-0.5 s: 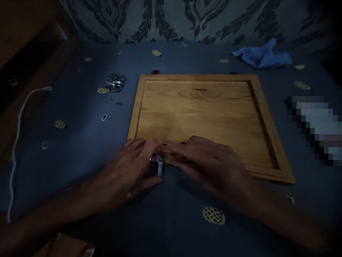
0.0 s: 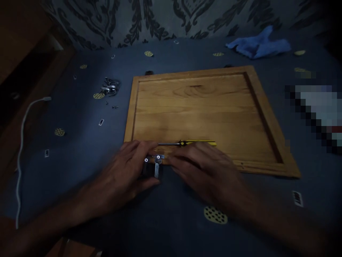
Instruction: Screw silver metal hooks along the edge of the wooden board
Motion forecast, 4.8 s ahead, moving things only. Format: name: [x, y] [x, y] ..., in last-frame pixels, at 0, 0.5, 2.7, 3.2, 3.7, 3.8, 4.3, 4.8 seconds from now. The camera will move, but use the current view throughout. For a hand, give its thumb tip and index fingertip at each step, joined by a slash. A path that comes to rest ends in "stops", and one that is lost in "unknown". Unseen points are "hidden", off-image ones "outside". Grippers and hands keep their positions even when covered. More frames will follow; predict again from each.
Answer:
yellow and black screwdriver: [191, 143] [183, 145] hidden hidden [191, 161] [178, 155] [138, 157] [143, 164]
left hand: [155, 177]/[160, 148] [154, 175]/[160, 148] [155, 176]/[159, 149] [154, 176]/[159, 148] [155, 175]/[158, 150] [155, 174]/[159, 151] [156, 173]/[152, 162] [155, 173]/[152, 164]
right hand: [177, 164]/[169, 163] [187, 151]/[179, 142] unknown

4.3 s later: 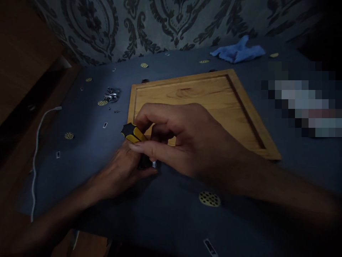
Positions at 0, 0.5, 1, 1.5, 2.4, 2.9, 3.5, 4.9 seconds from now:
yellow and black screwdriver: [135, 135] [137, 137] [155, 121] [152, 124] [156, 123] [181, 120] [177, 131] [190, 139]
left hand: [155, 164]/[151, 157] [154, 165]/[151, 158] [153, 165]/[154, 146] [155, 166]/[153, 148] [155, 165]/[154, 147] [155, 169]/[155, 143] [154, 168]/[155, 142] [154, 169]/[157, 141]
right hand: [128, 143]/[141, 145] [129, 148]/[142, 143] [132, 127]/[157, 121] [136, 130]/[160, 126] [132, 126]/[162, 130] [162, 116]/[182, 124] [164, 125]/[176, 131] [160, 153]/[154, 157]

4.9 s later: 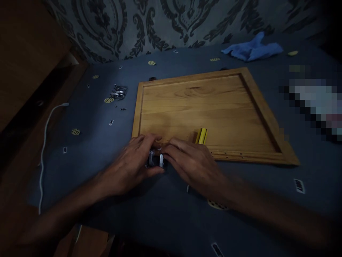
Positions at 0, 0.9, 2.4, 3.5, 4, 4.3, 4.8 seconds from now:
yellow and black screwdriver: [200, 140] [200, 140] [212, 128] [193, 139] [166, 123] [171, 121] [159, 123]
left hand: [160, 168]/[165, 140] [162, 169]/[164, 141] [161, 168]/[163, 141] [160, 166]/[162, 144] [161, 164]/[161, 145] [159, 164]/[161, 145] [158, 164]/[156, 150]
right hand: [167, 152]/[160, 156] [165, 152]/[162, 155] [201, 124]/[221, 110] [174, 145]/[177, 128] [155, 131]/[172, 138] [154, 132]/[174, 137] [152, 134]/[162, 135]

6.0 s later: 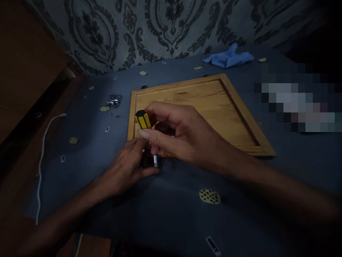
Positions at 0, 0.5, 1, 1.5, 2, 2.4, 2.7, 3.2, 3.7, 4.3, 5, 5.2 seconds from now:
yellow and black screwdriver: [144, 124] [145, 125] [154, 117] [151, 119] [154, 116] [151, 118] [148, 123] [142, 131] [156, 114] [178, 138] [183, 134] [183, 134]
left hand: [155, 165]/[153, 148] [155, 165]/[151, 151] [155, 165]/[153, 149] [156, 165]/[154, 150] [158, 166]/[154, 148] [157, 167]/[153, 150] [157, 166]/[153, 150] [157, 165]/[154, 151] [156, 166]/[152, 150] [158, 168]/[156, 142] [158, 169]/[157, 146] [158, 169]/[158, 147]
right hand: [136, 133]/[148, 134] [137, 134]/[149, 133] [142, 122]/[158, 125] [145, 126]/[166, 130] [145, 121]/[159, 124] [144, 125]/[155, 127] [140, 129]/[153, 132] [136, 139]/[139, 135] [143, 117]/[160, 123] [172, 142]/[171, 139] [157, 153]/[156, 155] [158, 153]/[155, 156]

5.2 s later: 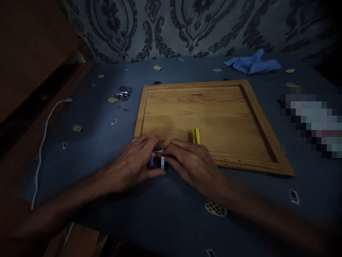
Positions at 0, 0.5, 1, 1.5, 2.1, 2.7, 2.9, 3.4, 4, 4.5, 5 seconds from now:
yellow and black screwdriver: [197, 139] [197, 139] [197, 139] [197, 139] [197, 139] [202, 140] [207, 130] [209, 129] [204, 131] [196, 136] [159, 127]
left hand: [163, 171]/[166, 148] [163, 171]/[166, 147] [164, 171]/[166, 148] [163, 170]/[166, 148] [162, 171]/[166, 147] [163, 170]/[165, 145] [162, 170]/[165, 144] [161, 169]/[165, 145] [163, 171]/[165, 145] [164, 169]/[165, 145] [165, 168]/[159, 158]
right hand: [165, 154]/[162, 157] [166, 154]/[166, 156] [166, 153]/[159, 157] [164, 155]/[161, 156] [179, 143]/[174, 134] [194, 123]/[190, 117] [202, 117]/[207, 109] [210, 116]/[216, 105] [201, 121]/[210, 108] [191, 133]/[180, 119] [144, 130]/[146, 128]

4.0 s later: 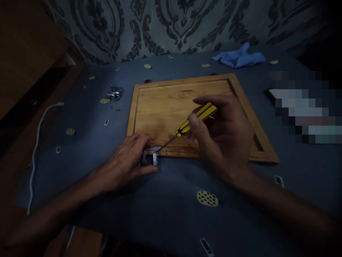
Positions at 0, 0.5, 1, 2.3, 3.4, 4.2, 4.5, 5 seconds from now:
yellow and black screwdriver: [189, 125] [176, 129] [140, 123] [147, 118] [145, 122] [149, 122] [148, 124] [147, 127]
left hand: [156, 167]/[156, 142] [157, 165]/[156, 142] [158, 164]/[152, 155] [158, 164]/[154, 146] [158, 164]/[154, 144] stops
right hand: [186, 116]/[193, 103] [172, 127]/[161, 114] [127, 128]/[130, 125] [137, 123]/[139, 117] [140, 130]/[138, 129] [136, 133]/[145, 126] [136, 135]/[143, 133] [132, 135]/[150, 136]

